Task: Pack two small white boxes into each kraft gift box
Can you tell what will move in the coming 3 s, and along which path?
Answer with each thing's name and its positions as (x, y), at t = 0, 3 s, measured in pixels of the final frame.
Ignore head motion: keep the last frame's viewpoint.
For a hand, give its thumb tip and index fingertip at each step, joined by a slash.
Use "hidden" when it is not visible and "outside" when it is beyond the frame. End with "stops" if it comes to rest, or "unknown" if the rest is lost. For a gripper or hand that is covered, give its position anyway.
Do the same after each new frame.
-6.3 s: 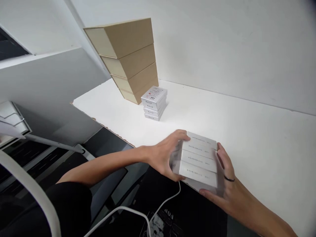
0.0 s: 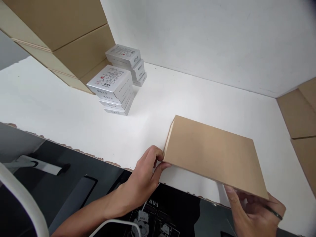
small white box: (110, 82) (226, 133)
kraft gift box: (213, 157) (225, 144)
left hand: (163, 160)/(163, 165) (219, 147)/(234, 138)
right hand: (223, 187)/(246, 185) (212, 172)/(237, 159)

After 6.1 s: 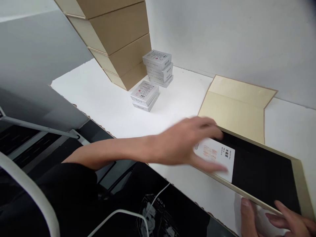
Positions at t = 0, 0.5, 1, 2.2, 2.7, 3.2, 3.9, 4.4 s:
small white box: (145, 93) (145, 90) (244, 152) (257, 180) stops
small white box: (146, 103) (146, 103) (146, 103) hidden (154, 101) (176, 116) (187, 112) (234, 148)
left hand: (216, 164)/(218, 138) (149, 95)/(134, 79) (246, 169)/(264, 132) (187, 111)/(182, 90) (155, 110)/(139, 87) (164, 127)/(162, 108) (176, 121)/(167, 100) (200, 156)/(204, 140)

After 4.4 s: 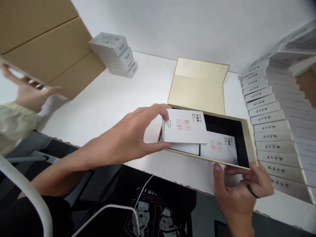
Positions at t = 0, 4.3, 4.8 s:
kraft gift box: (207, 138) (53, 65) (53, 65)
long row of white boxes: (274, 122) (282, 131) (291, 130)
small white box: (294, 41) (294, 41) (310, 28)
left hand: (166, 143)/(166, 125) (184, 74)/(184, 63) (305, 44)/outside
right hand: (210, 166)/(244, 166) (284, 192)/outside (260, 186)/outside

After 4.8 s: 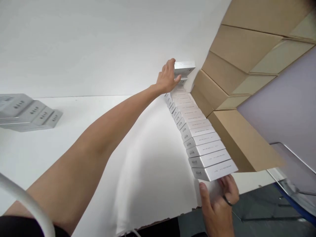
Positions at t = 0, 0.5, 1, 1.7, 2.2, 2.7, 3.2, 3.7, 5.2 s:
long row of white boxes: (197, 132) (199, 136) (201, 140) (199, 138) (186, 141) (148, 132) (143, 131) (143, 113) (146, 97)
small white box: (184, 68) (183, 73) (173, 91) hidden hidden hidden hidden hidden hidden
left hand: (181, 78)/(179, 63) (179, 75)/(182, 69) (174, 88)/(171, 89) (183, 93)/(181, 89) (158, 100)/(157, 96) (96, 139)/(103, 110) (97, 146)/(108, 114) (111, 118)/(116, 100) (119, 106)/(111, 93)
right hand: (200, 186)/(229, 175) (202, 191)/(228, 181) (210, 195)/(261, 189) (208, 184)/(243, 168) (207, 194)/(230, 171) (196, 151)/(197, 125) (182, 145)/(180, 123) (174, 115)/(173, 101) (173, 101)/(181, 91)

